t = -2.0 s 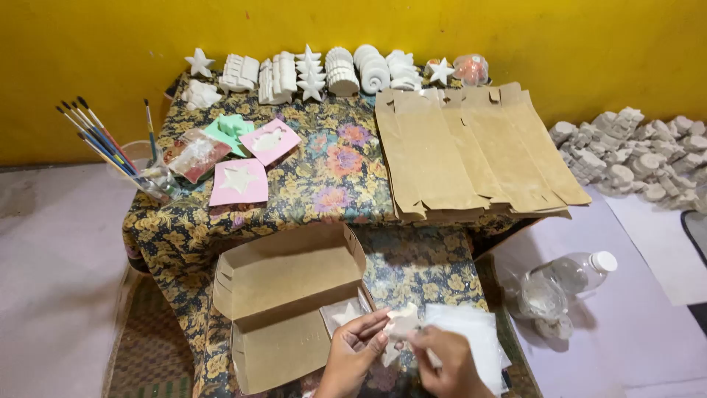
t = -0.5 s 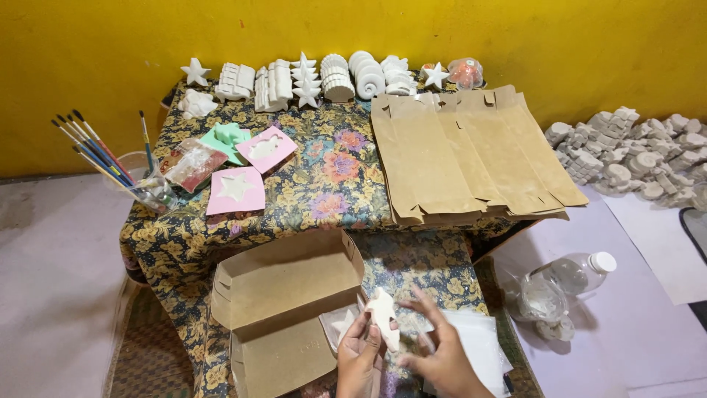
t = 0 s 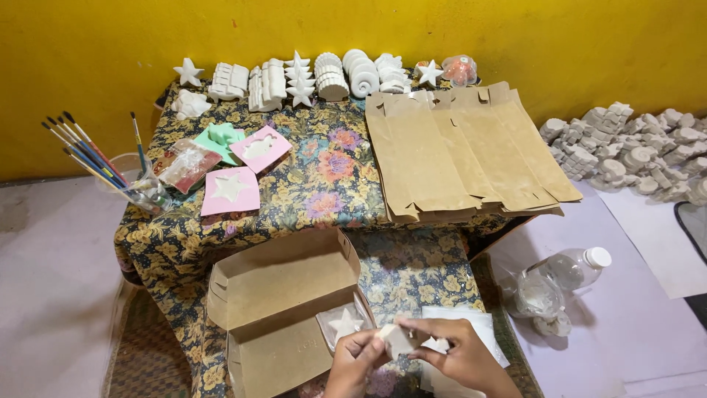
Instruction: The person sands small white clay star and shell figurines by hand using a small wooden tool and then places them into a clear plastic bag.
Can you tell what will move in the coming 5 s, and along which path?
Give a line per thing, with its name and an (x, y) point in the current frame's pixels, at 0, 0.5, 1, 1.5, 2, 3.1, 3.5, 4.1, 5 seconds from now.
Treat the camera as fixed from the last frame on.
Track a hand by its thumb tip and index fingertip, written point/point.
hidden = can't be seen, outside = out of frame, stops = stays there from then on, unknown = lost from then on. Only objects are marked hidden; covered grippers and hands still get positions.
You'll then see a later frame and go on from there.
white clay figurine: (398, 337) (385, 319) (391, 321) (391, 318) (388, 317) (392, 317) (389, 316) (391, 314) (396, 314)
small wooden sanding stick: (437, 344) (425, 332) (408, 328) (401, 336) (416, 305) (414, 312) (412, 314) (406, 312) (419, 297)
left hand: (382, 343)/(390, 339) (380, 334)/(383, 326) (385, 339)/(386, 322) (383, 338)/(384, 321) (380, 338)/(381, 319) (389, 343)/(386, 320) (389, 347)/(380, 315) (397, 343)/(384, 312) (386, 352)/(389, 316)
right hand: (410, 362)/(398, 319) (421, 341)/(421, 343) (414, 345)/(412, 340) (400, 352)/(402, 342) (419, 325)/(421, 321) (416, 333)/(417, 311) (416, 329)/(413, 314) (417, 334)/(412, 325) (417, 309)/(415, 309)

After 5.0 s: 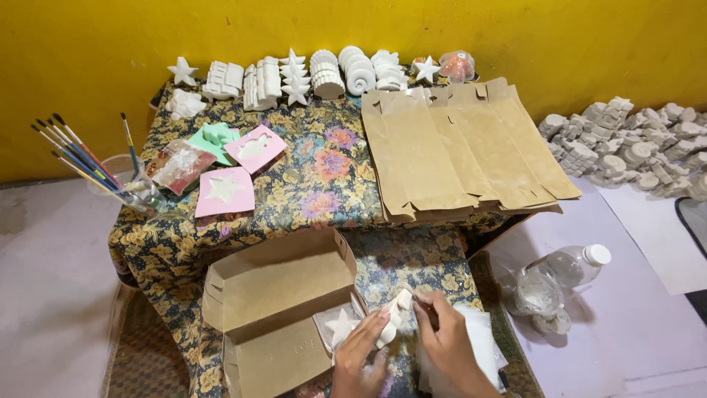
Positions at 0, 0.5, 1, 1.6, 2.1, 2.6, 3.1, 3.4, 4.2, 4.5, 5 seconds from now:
white clay figurine: (394, 314) (403, 332) (387, 324) (392, 322) (395, 318) (376, 336) (375, 334) (376, 335) (386, 352) (388, 347) (391, 353)
small wooden sanding stick: (418, 296) (416, 276) (405, 299) (416, 314) (443, 332) (396, 355) (378, 358) (383, 353) (417, 350) (412, 343) (426, 344)
left hand: (384, 352)/(387, 316) (409, 357)/(406, 341) (394, 340)/(380, 342) (390, 359)/(389, 347) (383, 353)/(360, 300) (361, 324)/(378, 316) (359, 324)/(384, 319) (360, 323)/(389, 319) (373, 343)/(395, 339) stops
right hand: (415, 309)/(413, 308) (415, 287)/(416, 280) (405, 312)/(406, 306) (413, 325)/(408, 308) (403, 335)/(414, 318) (406, 354)/(411, 354) (386, 359)/(390, 362) (391, 355)/(392, 354) (407, 348)/(403, 347) (411, 341)/(399, 335) (397, 370)/(408, 322)

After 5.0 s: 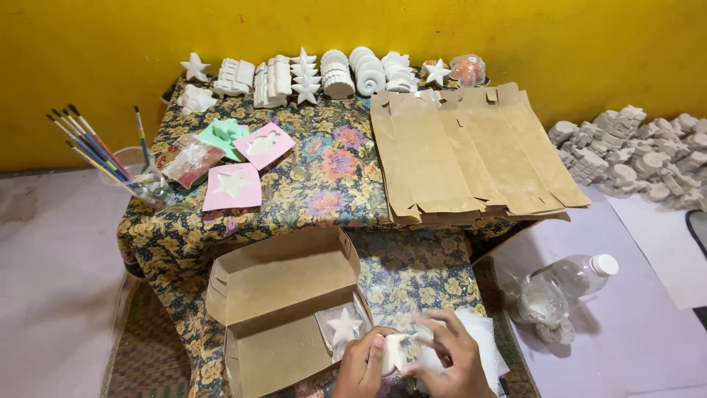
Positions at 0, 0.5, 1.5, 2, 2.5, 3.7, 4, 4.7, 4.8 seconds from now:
white clay figurine: (394, 352) (387, 330) (386, 343) (389, 350) (391, 351) (399, 354) (394, 358) (399, 335) (396, 339)
small wooden sanding stick: (430, 344) (436, 377) (396, 341) (399, 340) (399, 336) (413, 346) (415, 339) stops
left hand: (381, 337)/(399, 340) (354, 332)/(370, 312) (370, 330)/(386, 343) (373, 333)/(393, 347) (377, 333)/(392, 349) (386, 339)/(397, 352) (383, 340)/(395, 361) (400, 341)/(386, 346) (397, 349)/(382, 338)
right hand: (400, 368)/(412, 321) (409, 344)/(413, 345) (400, 340)/(406, 345) (405, 347)/(406, 344) (409, 350)/(404, 349) (409, 357)/(411, 358) (420, 349)/(419, 353) (404, 339)/(408, 288) (397, 339)/(389, 326)

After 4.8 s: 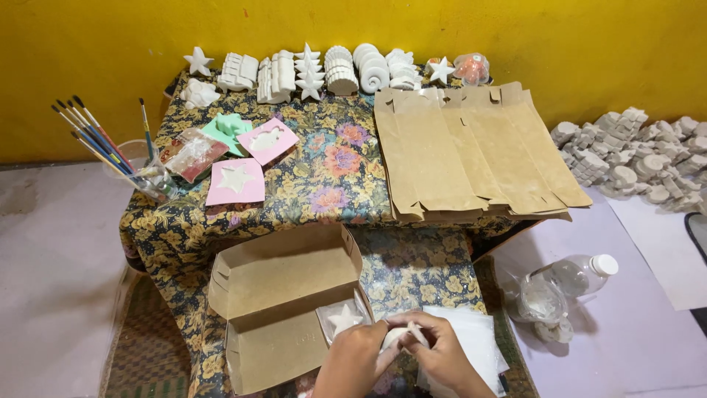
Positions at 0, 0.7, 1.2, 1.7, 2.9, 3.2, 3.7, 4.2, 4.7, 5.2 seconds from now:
white clay figurine: (395, 336) (394, 313) (394, 315) (394, 314) (392, 313) (389, 314) (383, 308) (383, 321) (392, 326) (391, 330)
small wooden sanding stick: (418, 333) (407, 326) (417, 306) (400, 327) (411, 313) (408, 321) (417, 340) (427, 324) (412, 316) (408, 322)
left hand: (395, 346)/(381, 335) (390, 339)/(384, 310) (390, 346)/(385, 312) (381, 343)/(383, 314) (387, 338)/(381, 311) (386, 338)/(380, 313) (377, 323)/(387, 314) (387, 337)/(381, 320) (382, 336)/(384, 340) (385, 344)/(386, 339)
right hand: (397, 336)/(388, 324) (408, 333)/(409, 339) (418, 316)/(419, 316) (403, 338)/(403, 347) (409, 318)/(411, 325) (407, 325)/(408, 335) (389, 340)/(388, 314) (407, 328)/(417, 293) (411, 329)/(416, 325) (408, 332)/(414, 330)

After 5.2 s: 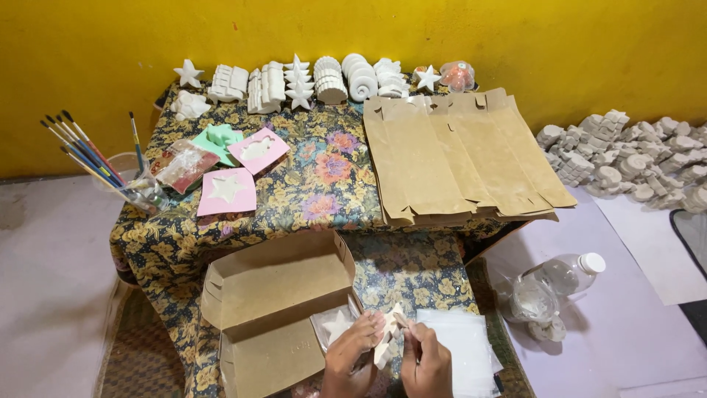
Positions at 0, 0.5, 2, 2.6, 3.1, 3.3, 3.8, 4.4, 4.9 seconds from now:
small wooden sanding stick: (404, 326) (392, 342) (404, 338) (403, 315) (427, 330) (428, 327) (413, 349) (411, 343) (420, 336)
left hand: (382, 349)/(382, 345) (379, 344)/(377, 349) (383, 349)/(374, 349) (376, 347)/(378, 348) (392, 342)/(380, 328) (402, 354)/(388, 315) (375, 330)/(394, 333) (372, 329)/(389, 339) (370, 327)/(385, 346)
right hand: (405, 336)/(411, 335) (394, 358)/(399, 354) (405, 350)/(404, 359) (405, 328)/(408, 333) (415, 334)/(406, 320) (410, 334)/(405, 336) (400, 348)/(406, 351) (399, 338)/(402, 349) (405, 327)/(413, 343)

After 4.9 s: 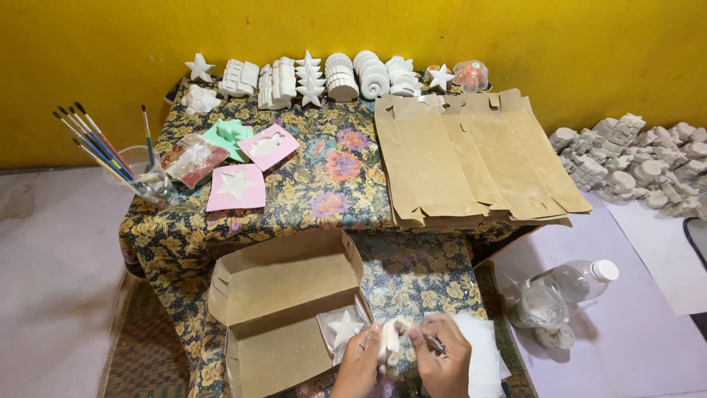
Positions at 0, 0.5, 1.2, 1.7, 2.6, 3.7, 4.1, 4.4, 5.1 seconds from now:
small wooden sanding stick: (426, 339) (419, 345) (413, 348) (414, 349) (413, 342) (431, 335) (416, 330) (410, 333) (402, 352)
left hand: (376, 328)/(391, 347) (379, 334)/(394, 340) (373, 330)/(381, 333) (377, 328)/(391, 346) (380, 330)/(396, 353) (374, 330)/(399, 330) (364, 328)/(388, 329) (371, 336)/(387, 323) (372, 336)/(387, 317)
right hand: (412, 330)/(419, 346) (412, 350)/(416, 352) (403, 348)/(407, 354) (405, 347)/(410, 355) (408, 340)/(410, 351) (401, 332)/(399, 317) (420, 346)/(419, 340) (410, 346)/(414, 347) (400, 349)/(402, 356)

